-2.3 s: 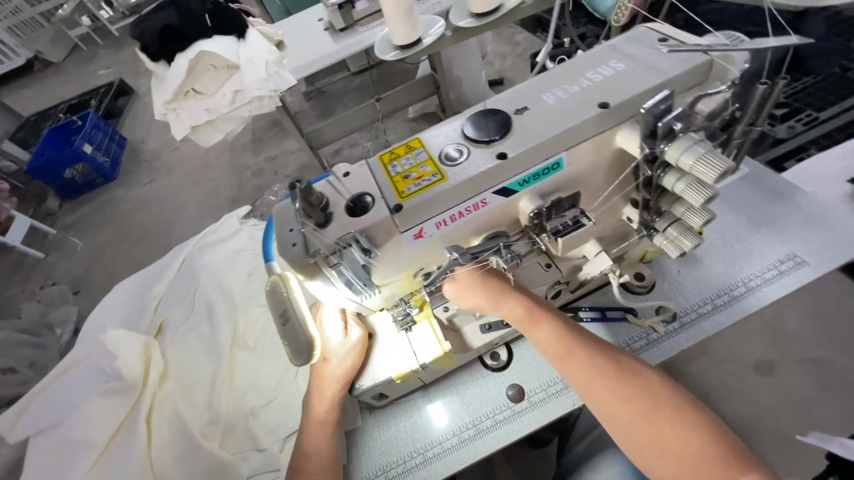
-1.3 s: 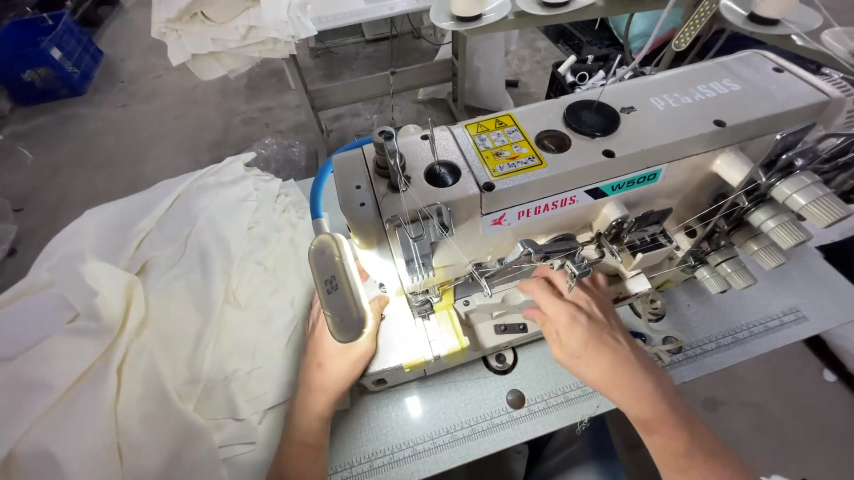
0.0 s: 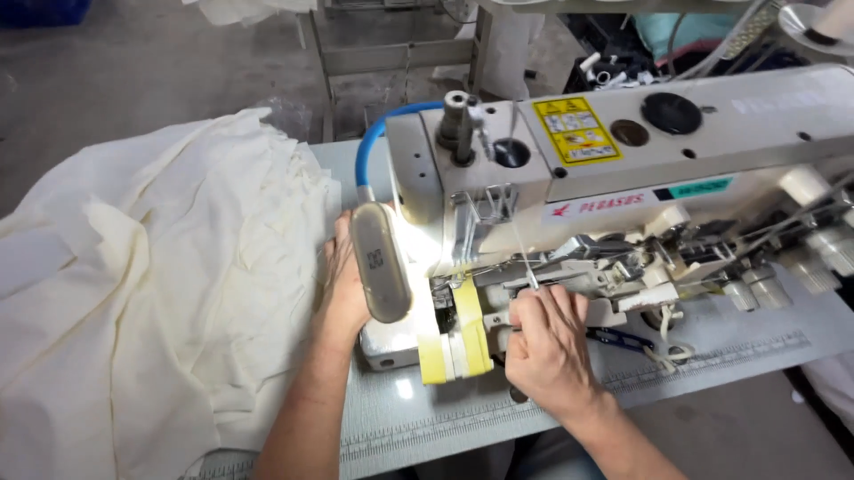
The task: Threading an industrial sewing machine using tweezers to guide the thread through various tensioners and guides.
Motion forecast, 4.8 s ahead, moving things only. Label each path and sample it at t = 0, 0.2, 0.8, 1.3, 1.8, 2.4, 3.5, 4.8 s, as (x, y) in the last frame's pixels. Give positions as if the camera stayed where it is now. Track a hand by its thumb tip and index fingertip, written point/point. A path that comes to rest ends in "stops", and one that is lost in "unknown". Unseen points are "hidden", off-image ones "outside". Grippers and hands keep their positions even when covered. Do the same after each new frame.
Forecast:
hinged machine front cover with yellow tape: (494, 327) (506, 378) (525, 378) stops
white sewing thread: hidden hidden hidden (548, 270) (580, 281) (565, 339) (529, 276) (514, 289)
left hand: (392, 259)/(399, 209) (410, 260)/(391, 220) (381, 274)/(378, 259) (387, 271)/(382, 252) (397, 261)/(384, 245) (511, 354)/(510, 341) (534, 306)/(500, 267) (514, 301)/(518, 275)
right hand: (540, 344)/(529, 342) (554, 394)/(535, 379) (539, 272)/(539, 272) (562, 274)/(554, 277) (584, 292)/(577, 301) (575, 364)/(564, 337) (564, 266)/(556, 247) outside

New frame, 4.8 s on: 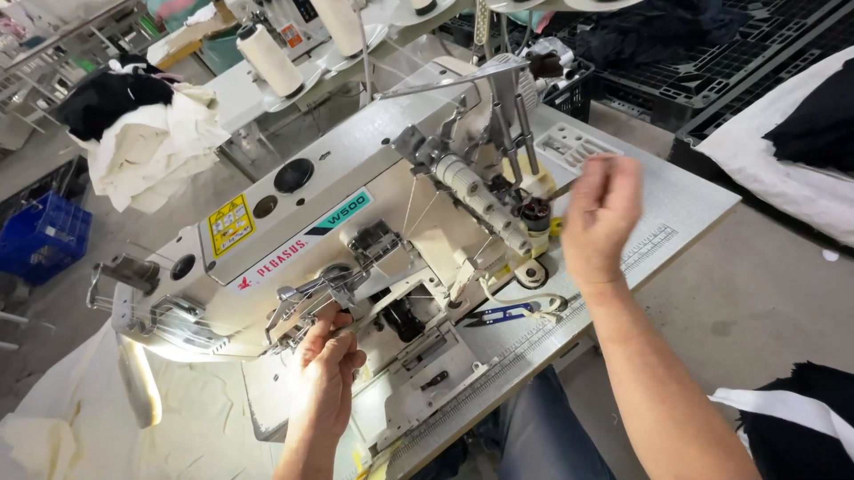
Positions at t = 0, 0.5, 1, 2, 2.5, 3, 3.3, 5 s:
metal tweezers: (571, 184) (632, 266) (634, 386) (399, 357) (380, 366) (391, 400) (448, 374) hidden
white sewing thread: (347, 323) (352, 325) (370, 353) (382, 340) (363, 343) (353, 353) (363, 369) hidden
left hand: (350, 333)/(346, 310) (357, 344)/(338, 308) (366, 358)/(368, 347) (376, 346)/(375, 332) (344, 351)/(359, 340) (345, 347)/(358, 346) (351, 366)/(364, 376) unknown
right hand: (581, 180)/(573, 179) (646, 261)/(637, 255) (638, 388)/(649, 390) (398, 360)/(401, 331) (379, 370)/(371, 348) (386, 405)/(380, 389) (438, 377)/(418, 372) unknown

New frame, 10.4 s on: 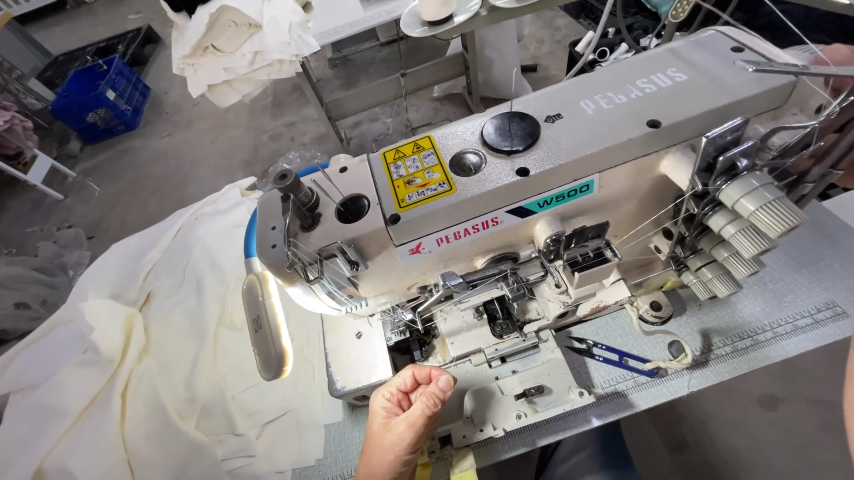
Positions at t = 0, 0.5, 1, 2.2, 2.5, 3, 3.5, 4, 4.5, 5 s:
metal tweezers: hidden hidden hidden (511, 424) (539, 408) (508, 422) (500, 426) stops
white sewing thread: (451, 371) (456, 368) (448, 357) (440, 356) (438, 356) (445, 352) (452, 366) (450, 368) stops
left hand: (449, 382)/(453, 384) (452, 379)/(456, 379) (446, 366)/(451, 371) (431, 361)/(439, 364) (430, 364)/(439, 367) (425, 356)/(438, 355) (442, 366)/(449, 367) stops

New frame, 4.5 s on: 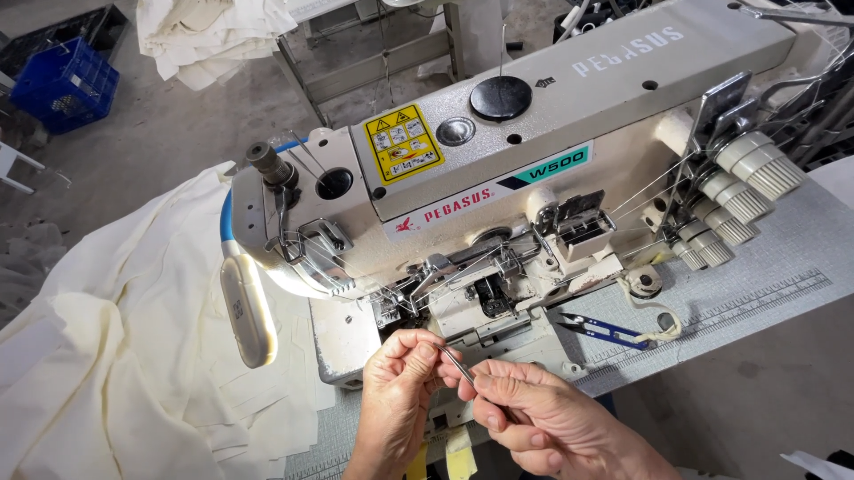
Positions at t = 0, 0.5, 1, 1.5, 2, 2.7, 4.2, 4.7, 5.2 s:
metal tweezers: (483, 392) (487, 395) (487, 396) (485, 398) (466, 406) (428, 408) (567, 390) (592, 363) (463, 382)
white sewing thread: (440, 343) (441, 346) (441, 348) (440, 342) (437, 337) (403, 343) (529, 311) (570, 274) (440, 308)
left hand: (433, 344)/(440, 345) (431, 345)/(437, 345) (433, 348)/(438, 350) (431, 346)/(441, 338) (421, 362)/(416, 339) (391, 363)/(406, 362) (460, 395)/(431, 368) unknown
right hand: (477, 384)/(467, 395) (486, 374)/(467, 399) (485, 375)/(469, 397) (472, 381)/(461, 394) (458, 387)/(445, 395) (428, 412)/(413, 408) (570, 381)/(549, 383) (594, 339)/(574, 342) (453, 350)/(447, 365)

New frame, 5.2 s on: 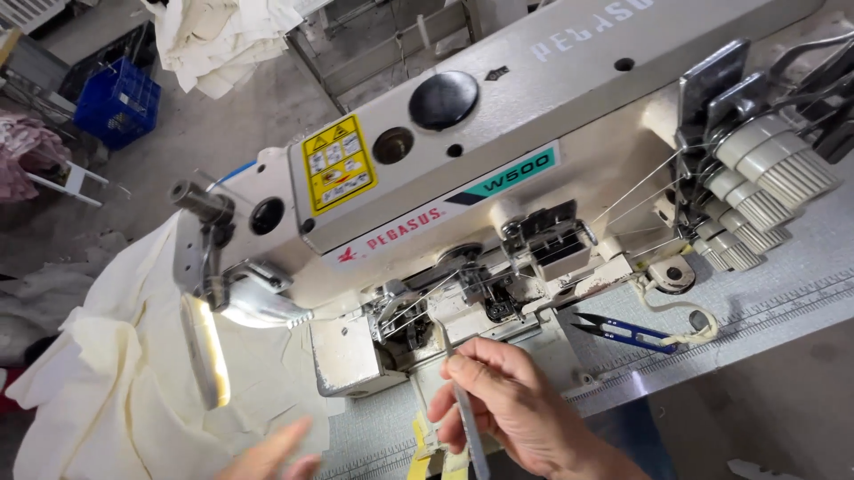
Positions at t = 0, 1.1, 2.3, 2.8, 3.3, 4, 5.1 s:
metal tweezers: (462, 400) (437, 379) stops
left hand: (316, 458)/(320, 406) (413, 364)/(422, 350) (415, 360)/(428, 355) (413, 362)/(425, 356) (416, 361)/(428, 356) (418, 364)/(430, 351) (417, 364)/(426, 347)
right hand: (449, 365)/(445, 381) (432, 339)/(425, 356) stops

